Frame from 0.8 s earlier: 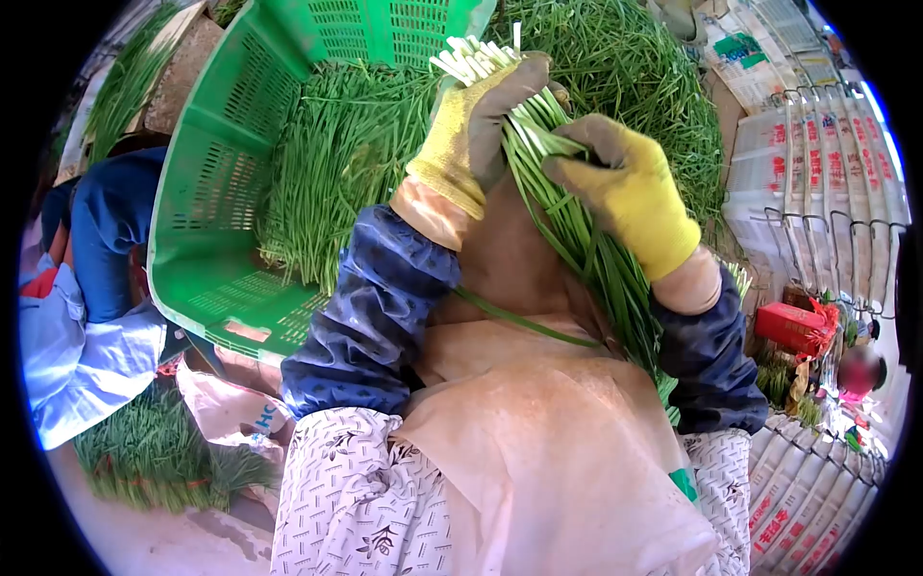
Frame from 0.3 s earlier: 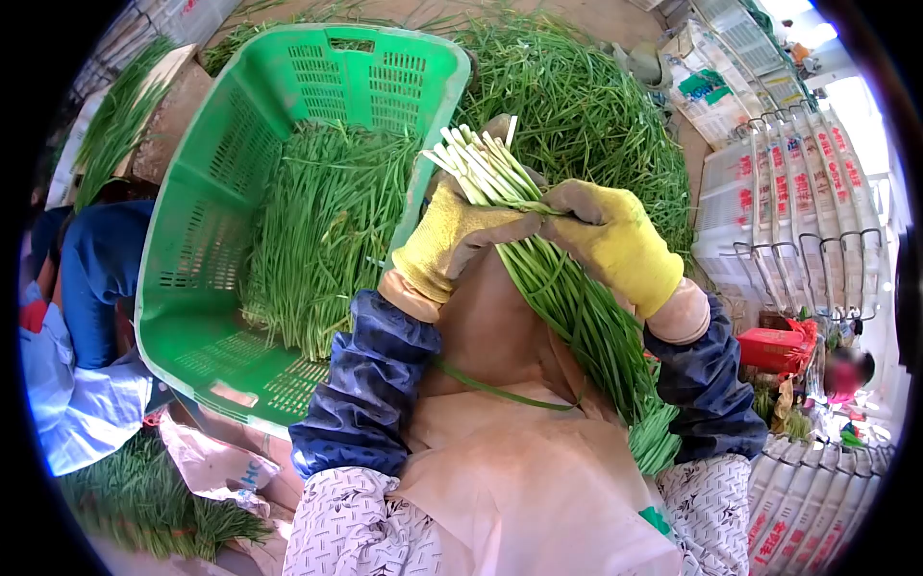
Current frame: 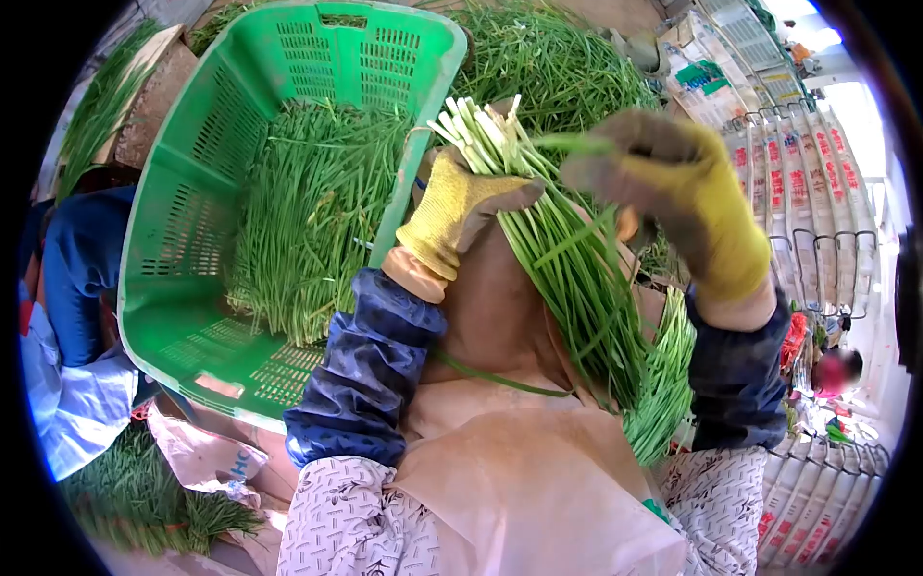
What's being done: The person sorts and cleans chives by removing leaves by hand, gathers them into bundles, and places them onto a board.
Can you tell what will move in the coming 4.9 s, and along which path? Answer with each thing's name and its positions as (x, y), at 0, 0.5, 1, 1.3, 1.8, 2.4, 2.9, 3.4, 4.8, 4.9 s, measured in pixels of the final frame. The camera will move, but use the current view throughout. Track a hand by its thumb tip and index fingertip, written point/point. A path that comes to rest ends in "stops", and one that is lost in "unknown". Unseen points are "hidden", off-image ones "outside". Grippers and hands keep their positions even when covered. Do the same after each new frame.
bunch of white-stemmed chives: (548, 245) (538, 243) (542, 245) (615, 311) (608, 315) (623, 344) (784, 336) (740, 195) (650, 369) (657, 377)
left hand: (544, 183)/(518, 121) (533, 182)/(523, 131) (570, 186)/(556, 140) (643, 216)/(654, 166) (654, 204)/(658, 173) (697, 212)/(698, 213) (880, 299)/(878, 253) (802, 45)/(798, 46) (753, 354)/(756, 346) (730, 362)/(738, 357)
right hand: (596, 163)/(585, 158) (718, 101)/(746, 73) (551, 277)/(577, 229) (723, 83)/(762, 3) (652, 197)/(663, 137) (622, 321)/(652, 253) (704, 338)/(812, 286) (716, 192)/(761, 145) (676, 363)/(678, 356) (670, 363)/(673, 353)

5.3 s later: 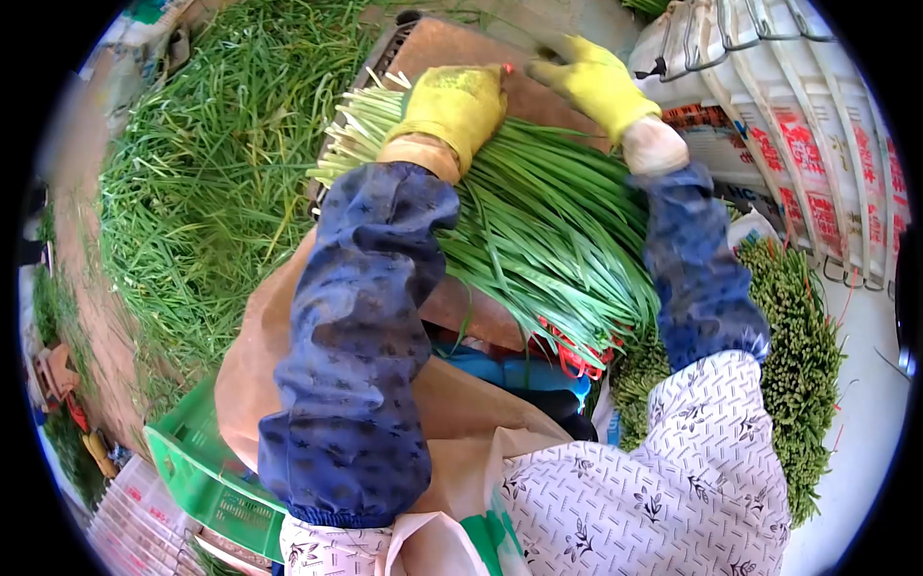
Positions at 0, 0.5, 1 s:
red tying string: (506, 69) (516, 109) (521, 126)
left hand: (502, 91)/(498, 76) (521, 112)/(513, 85) (503, 142)/(490, 112)
right hand: (543, 90)/(522, 55) (531, 108)/(537, 92) (513, 280)/(499, 255)

